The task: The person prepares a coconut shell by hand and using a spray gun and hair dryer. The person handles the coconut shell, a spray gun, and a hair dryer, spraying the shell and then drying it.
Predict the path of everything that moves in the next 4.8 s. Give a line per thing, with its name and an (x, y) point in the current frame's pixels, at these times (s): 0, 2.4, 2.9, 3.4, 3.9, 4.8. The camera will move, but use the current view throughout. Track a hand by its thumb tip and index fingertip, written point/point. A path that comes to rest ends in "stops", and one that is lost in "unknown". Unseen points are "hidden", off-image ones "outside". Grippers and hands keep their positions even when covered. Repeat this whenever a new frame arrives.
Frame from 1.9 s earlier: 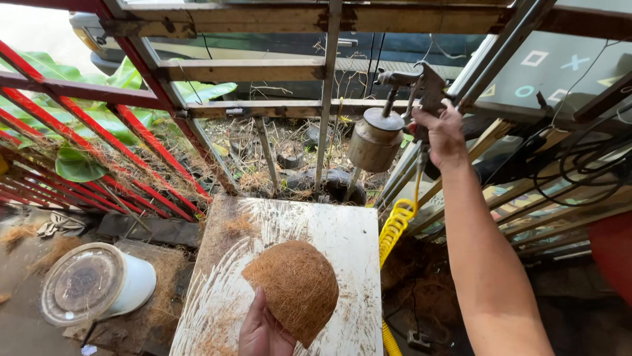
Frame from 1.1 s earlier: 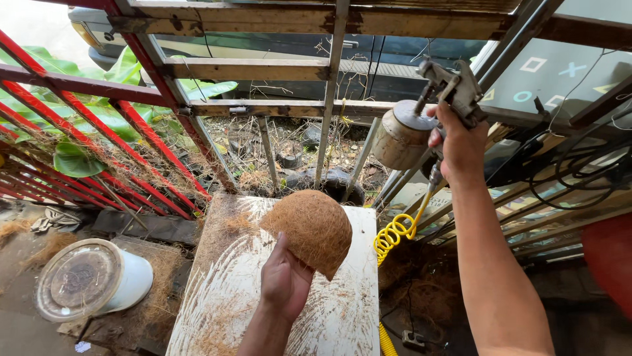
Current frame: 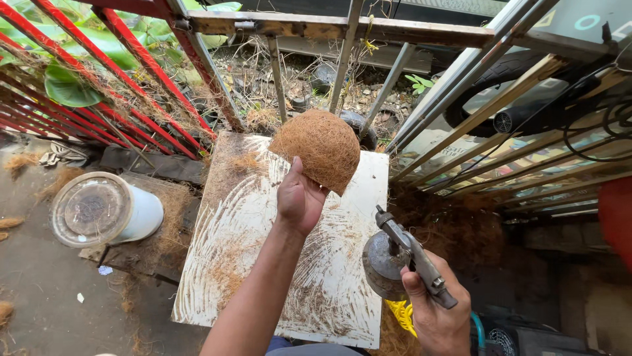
brown coconut fiber shell: (319, 148) (314, 131) (305, 134) stops
metal spray gun with yellow hose: (403, 260) (415, 294) (427, 281) (447, 327) (437, 328) (440, 341)
left hand: (295, 158)/(312, 144) (303, 154)/(307, 155) (360, 239)/(362, 215) (426, 318)/(431, 296) (411, 318)/(414, 311) (415, 315)/(415, 319)
right hand: (408, 275)/(413, 252) (436, 308)/(425, 294) (462, 317)/(438, 279) outside/(441, 335) outside/(424, 329) outside/(438, 345)

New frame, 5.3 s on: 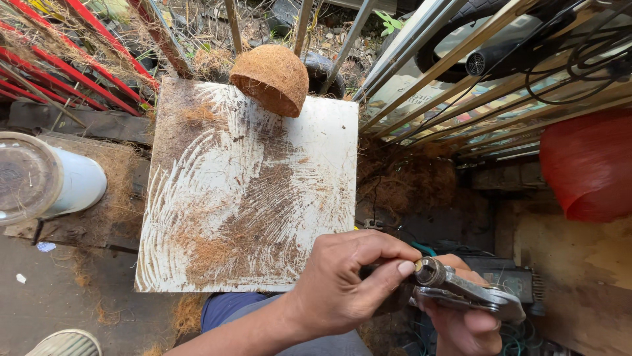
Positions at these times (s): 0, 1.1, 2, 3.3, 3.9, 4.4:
metal spray gun with yellow hose: (436, 285) (435, 281) (426, 274) (424, 271) (425, 273) (444, 283)
left hand: (411, 263)/(418, 258) (413, 260)/(413, 257) (393, 252)/(396, 251) (387, 253)/(391, 236) (385, 254)/(388, 242) (421, 281)/(423, 254)
right hand: (489, 320)/(429, 284) (484, 314)/(423, 273) (471, 307)/(413, 272) (467, 303)/(414, 267) (466, 303)/(418, 264) (496, 312)/(438, 307)

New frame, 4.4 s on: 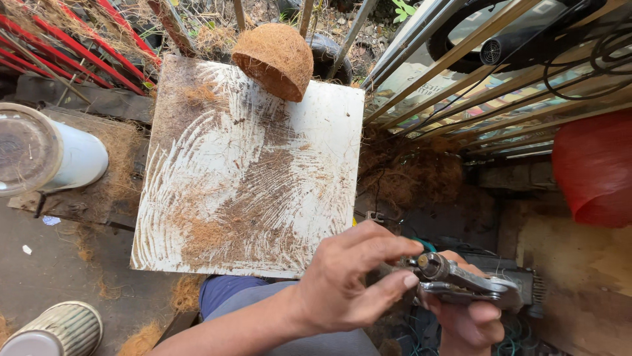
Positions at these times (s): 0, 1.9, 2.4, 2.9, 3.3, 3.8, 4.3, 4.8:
brown coconut fiber shell: (274, 60) (267, 46) (263, 32) (285, 43) (294, 62) (303, 72) (303, 59) (291, 47)
metal spray gun with yellow hose: (439, 279) (384, 235) (350, 190) (355, 171) (358, 164) (355, 141) (352, 105) (347, 86)
left hand: (414, 275)/(418, 247) (246, 48)/(262, 48) (254, 58)/(270, 48) (272, 70)/(275, 64) (287, 85)/(281, 84) (301, 93)/(298, 89) (306, 90)/(312, 85) (303, 86)/(310, 94)
right hand: (492, 311)/(432, 302) (415, 236)/(388, 242) (351, 203)/(360, 187) (354, 176)/(355, 178) (355, 166)/(357, 175) (351, 133)/(359, 147) (345, 93)/(352, 107) (336, 69)/(344, 82)

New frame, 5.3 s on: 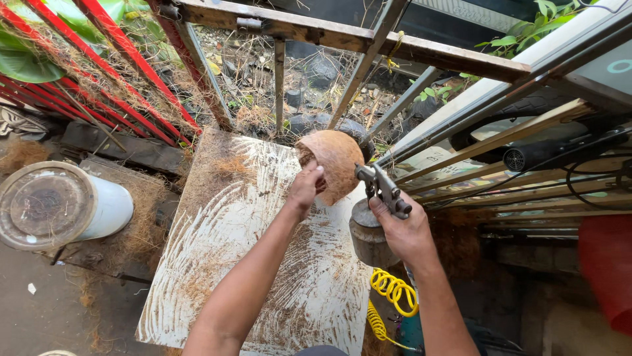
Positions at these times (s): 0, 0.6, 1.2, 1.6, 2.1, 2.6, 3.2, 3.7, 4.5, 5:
brown coconut fiber shell: (331, 163) (316, 161) (321, 162) (331, 169) (324, 186) (325, 178) (324, 180) (321, 194) (328, 219) (347, 238)
metal spray gun with yellow hose: (378, 211) (377, 240) (381, 235) (384, 230) (386, 220) (382, 224) (377, 242) (423, 213) (484, 78) (478, 82)
left hand: (318, 168)/(328, 161) (291, 158)/(305, 153) (293, 163)/(314, 160) (308, 168)/(320, 162) (302, 177)/(311, 169) (312, 184)/(316, 169) (313, 185)/(319, 178) (290, 180)/(310, 171) (288, 207)/(312, 198) (311, 226)/(319, 236)
right hand: (370, 199)/(377, 212) (370, 231)/(375, 239) (380, 226)/(382, 237) (381, 219)/(386, 235) (381, 208)/(383, 212) (375, 212)/(378, 225) (371, 232)/(378, 244) (435, 202)/(442, 206) (545, 43)/(521, 54) (520, 75)/(508, 72)

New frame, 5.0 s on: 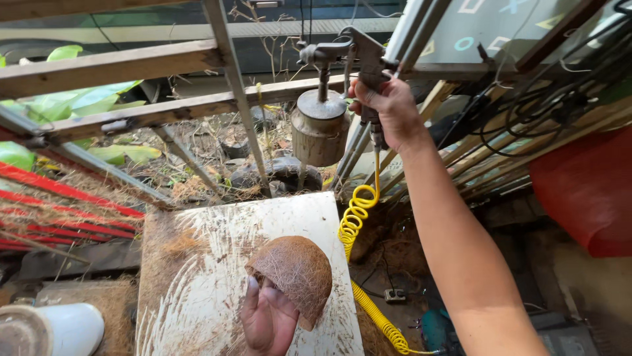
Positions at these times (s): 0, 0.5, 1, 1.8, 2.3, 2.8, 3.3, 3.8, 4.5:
brown coconut fiber shell: (292, 276) (324, 266) (332, 278) (351, 283) (340, 277) (303, 297) (267, 309) (262, 302) (274, 320)
metal spray gun with yellow hose: (341, 99) (333, 147) stops
black hair dryer: (459, 127) (459, 127) (442, 122) (557, 149) (542, 205) (395, 323) (368, 336) (374, 333) (377, 341)
left hand: (254, 279)/(264, 285) (281, 271)/(292, 277) (291, 288)/(305, 287) (316, 289)/(327, 289) (303, 283)/(326, 262) (254, 301)/(283, 280) (226, 310)/(259, 283) (216, 321)/(255, 284) (218, 320)/(256, 288)
right hand: (356, 87)/(352, 86) (484, 134)/(472, 133) (475, 109)/(458, 104) (592, 114)/(556, 108) (530, 239)/(515, 234) outside outside outside outside

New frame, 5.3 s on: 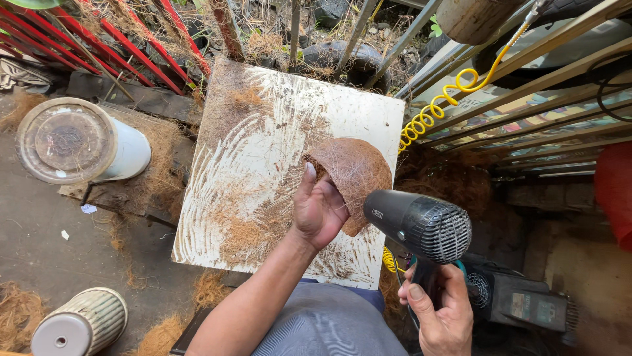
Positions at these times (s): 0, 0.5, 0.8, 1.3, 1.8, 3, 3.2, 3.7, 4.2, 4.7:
brown coconut fiber shell: (350, 179) (355, 184) (354, 185) (358, 186) (358, 183) (353, 184) (356, 180) (350, 179) (340, 189) (334, 170)
black hair dryer: (420, 227) (424, 223) (425, 222) (424, 222) (423, 217) (408, 212) (403, 216) (403, 221) (408, 225) (403, 225)
left hand: (311, 165)/(347, 156) (332, 174)/(333, 180) (338, 180)/(337, 182) (342, 185)/(349, 181) (345, 193)/(356, 187) (345, 195)/(359, 189) (339, 187)/(337, 192) (298, 169)/(330, 176) (294, 166)/(335, 160) (284, 158)/(320, 150)
right hand: (413, 286)/(423, 273) (416, 282)/(424, 268) (416, 282)/(425, 268) (416, 282)/(426, 266) (415, 278)/(426, 264) (404, 273)/(417, 253) (400, 276)/(411, 259) (402, 281)/(416, 259) (405, 284)/(417, 265) (403, 283)/(412, 263)

